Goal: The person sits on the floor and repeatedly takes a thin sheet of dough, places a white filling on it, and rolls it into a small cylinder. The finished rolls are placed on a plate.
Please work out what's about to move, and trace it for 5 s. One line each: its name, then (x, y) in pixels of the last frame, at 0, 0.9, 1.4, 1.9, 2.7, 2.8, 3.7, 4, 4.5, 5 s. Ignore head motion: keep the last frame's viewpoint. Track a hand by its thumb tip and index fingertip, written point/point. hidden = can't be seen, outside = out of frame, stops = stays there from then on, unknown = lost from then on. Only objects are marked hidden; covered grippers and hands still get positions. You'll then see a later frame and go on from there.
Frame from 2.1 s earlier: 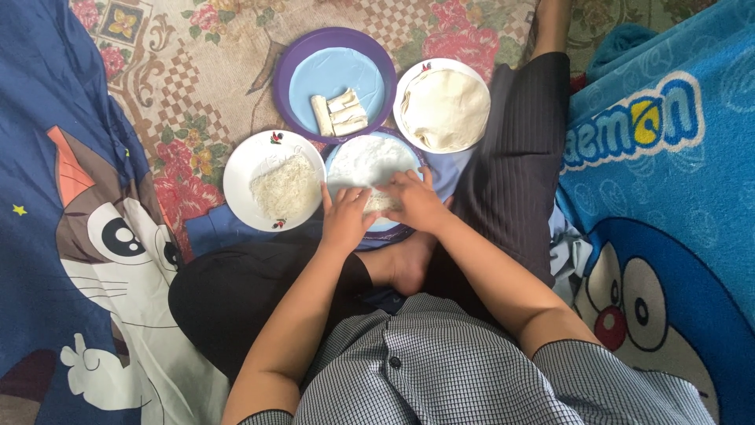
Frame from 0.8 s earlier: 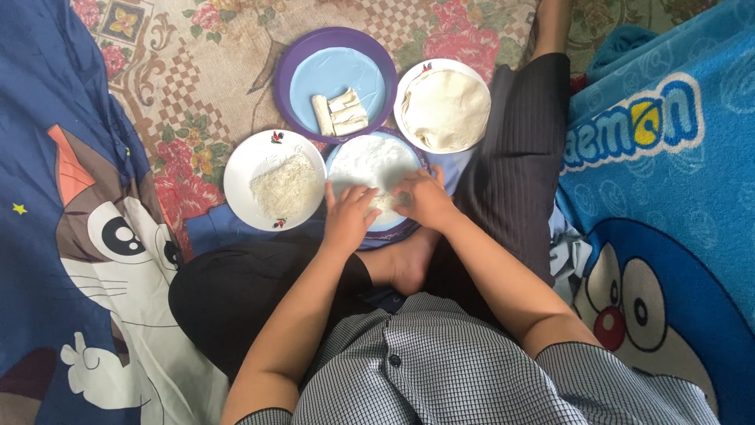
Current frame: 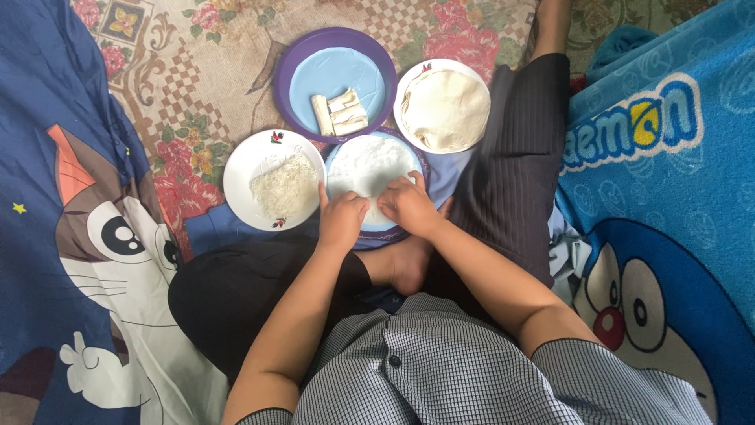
left hand: (367, 206)/(364, 209) (412, 219)/(401, 217) (412, 213)/(398, 214) (395, 196)/(384, 187) (379, 199)/(369, 178) (380, 198)/(372, 178) (350, 187)/(335, 172) (344, 196)/(323, 179) (355, 189)/(335, 167) (371, 194)/(358, 165)
right hand: (382, 209)/(382, 205) (410, 179)/(419, 167) (407, 169)/(410, 167) (388, 171)/(387, 161) (380, 184)/(371, 164) (379, 184)/(371, 164) (377, 195)/(369, 171) stops

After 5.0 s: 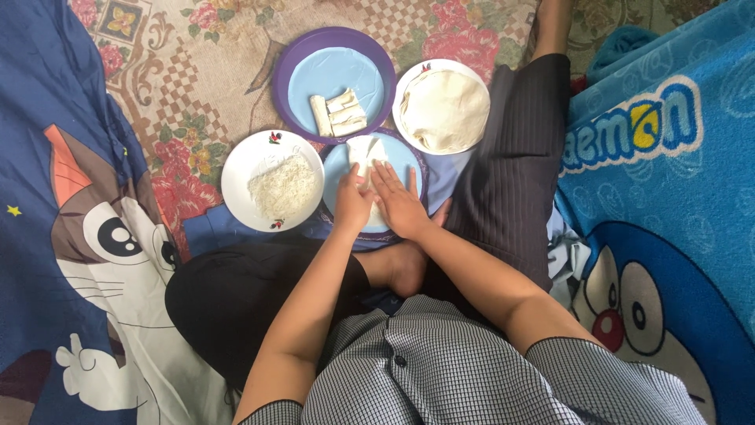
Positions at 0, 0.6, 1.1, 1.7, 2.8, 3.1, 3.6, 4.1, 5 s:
left hand: (369, 195)/(356, 166) (369, 192)/(362, 170) (379, 194)/(370, 178) (379, 197)/(368, 186) (379, 194)/(367, 172) (380, 196)/(366, 161) (379, 196)/(363, 165) (364, 193)/(362, 167) (371, 198)/(374, 196)
right hand: (373, 197)/(370, 171) (373, 196)/(372, 166) (378, 187)/(364, 156) (370, 175)/(351, 158) (386, 173)/(374, 145) (377, 187)/(371, 160) (379, 187)/(366, 162) (378, 186)/(368, 159) (397, 225)/(387, 209)

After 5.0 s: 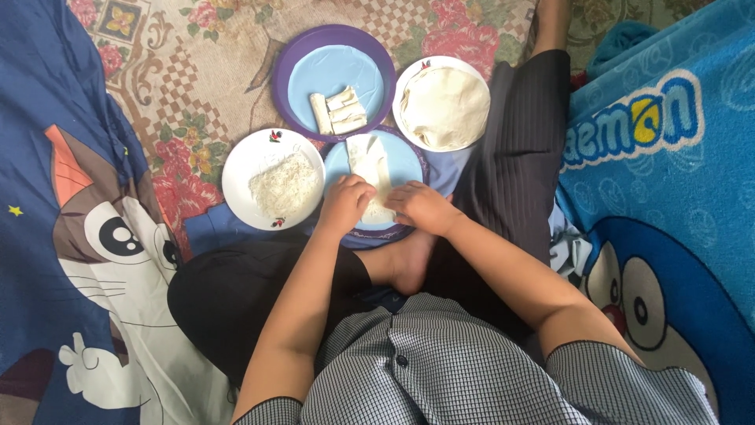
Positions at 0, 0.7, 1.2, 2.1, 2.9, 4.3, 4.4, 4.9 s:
left hand: (370, 195)/(373, 194) (373, 202)/(377, 198) (369, 212)/(378, 196) (372, 199)/(374, 184) (368, 193)/(362, 178) (360, 186)/(353, 168) (361, 187)/(356, 173) (363, 187)/(359, 175)
right hand: (396, 222)/(387, 206) (390, 210)/(392, 207) (387, 196)/(388, 192) (386, 198)/(384, 190) (384, 185)/(382, 180) (383, 184)/(383, 170) (383, 184)/(383, 171) (375, 197)/(378, 180)

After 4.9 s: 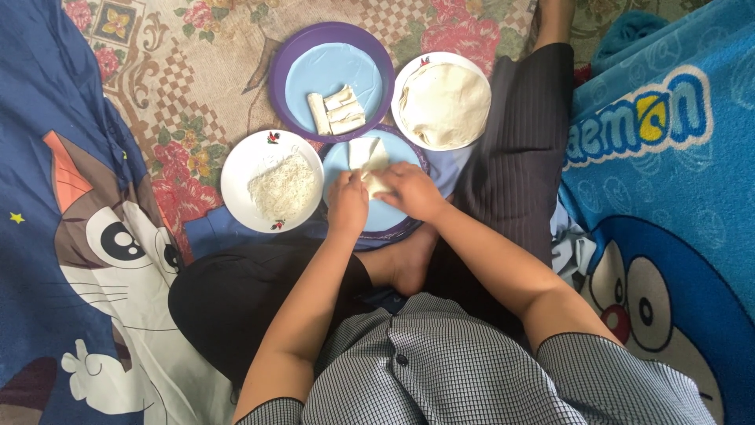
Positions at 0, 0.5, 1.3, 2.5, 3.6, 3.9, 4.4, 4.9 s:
left hand: (363, 187)/(359, 174) (363, 184)/(361, 170) (370, 192)/(364, 188) (365, 187)/(358, 177) (366, 190)/(362, 176) (366, 196)/(363, 185) (362, 182)/(354, 180) (361, 179)/(360, 179)
right hand: (375, 197)/(378, 179) (380, 197)/(374, 183) (377, 201)/(380, 189) (378, 185)/(378, 175) (384, 187)/(384, 174) (382, 193)/(383, 183) (381, 181)/(382, 176) (378, 183)/(378, 179)

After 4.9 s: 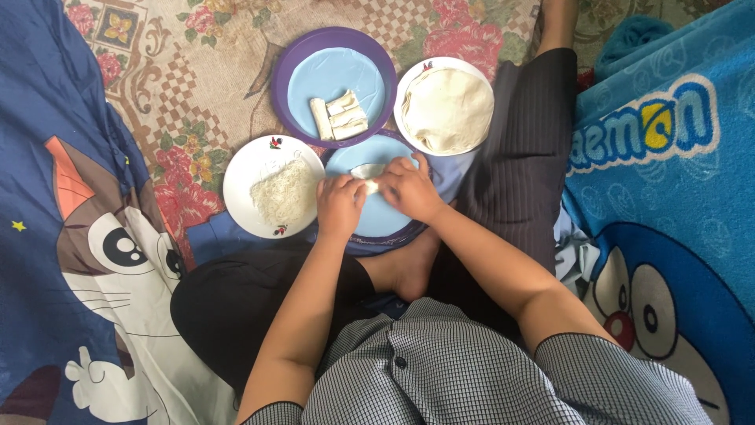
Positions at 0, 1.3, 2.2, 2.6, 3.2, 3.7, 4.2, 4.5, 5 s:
thin white dough sheet: (369, 179) (370, 179) (374, 186) (377, 187) (383, 174) (363, 99) (359, 102) stops
left hand: (363, 186)/(362, 186) (366, 191)/(362, 179) (378, 193)/(373, 182) (382, 190)/(374, 179) (385, 178)/(376, 164) (363, 106)/(341, 72) (352, 106)/(343, 86) (357, 117)/(345, 101) (355, 116)/(349, 102)
right hand: (380, 189)/(381, 185) (377, 181)/(374, 172) (372, 165)/(366, 151) (371, 164)/(371, 155) (379, 155)/(381, 146) (358, 82)/(348, 74) (349, 87)/(346, 81) (351, 97)/(354, 78) (352, 99)/(354, 86)

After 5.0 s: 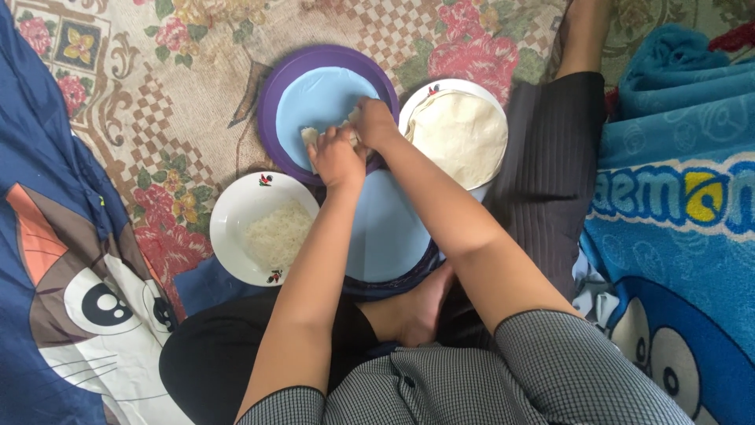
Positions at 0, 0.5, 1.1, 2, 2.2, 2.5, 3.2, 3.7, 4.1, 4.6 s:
thin white dough sheet: (458, 136) (458, 136) (455, 142) (454, 141) (455, 140) (453, 143) (384, 195) (363, 236) (360, 233) (376, 227)
left hand: (360, 146)/(352, 131) (437, 189)/(441, 170) (434, 174)/(433, 179) (448, 181)/(444, 163) (444, 164)/(442, 153) (428, 163)/(431, 161) (356, 227)/(356, 230) (360, 273)/(345, 232) (369, 276)/(343, 232) (273, 255)/(271, 245)
right hand: (355, 124)/(357, 108) (458, 182)/(455, 165) (469, 180)/(465, 180) (475, 160)/(472, 159) (478, 153)/(473, 151) (463, 185)/(463, 158) (406, 238)/(404, 237) (379, 274)/(383, 228) (374, 274)/(374, 223) (320, 260)/(317, 254)

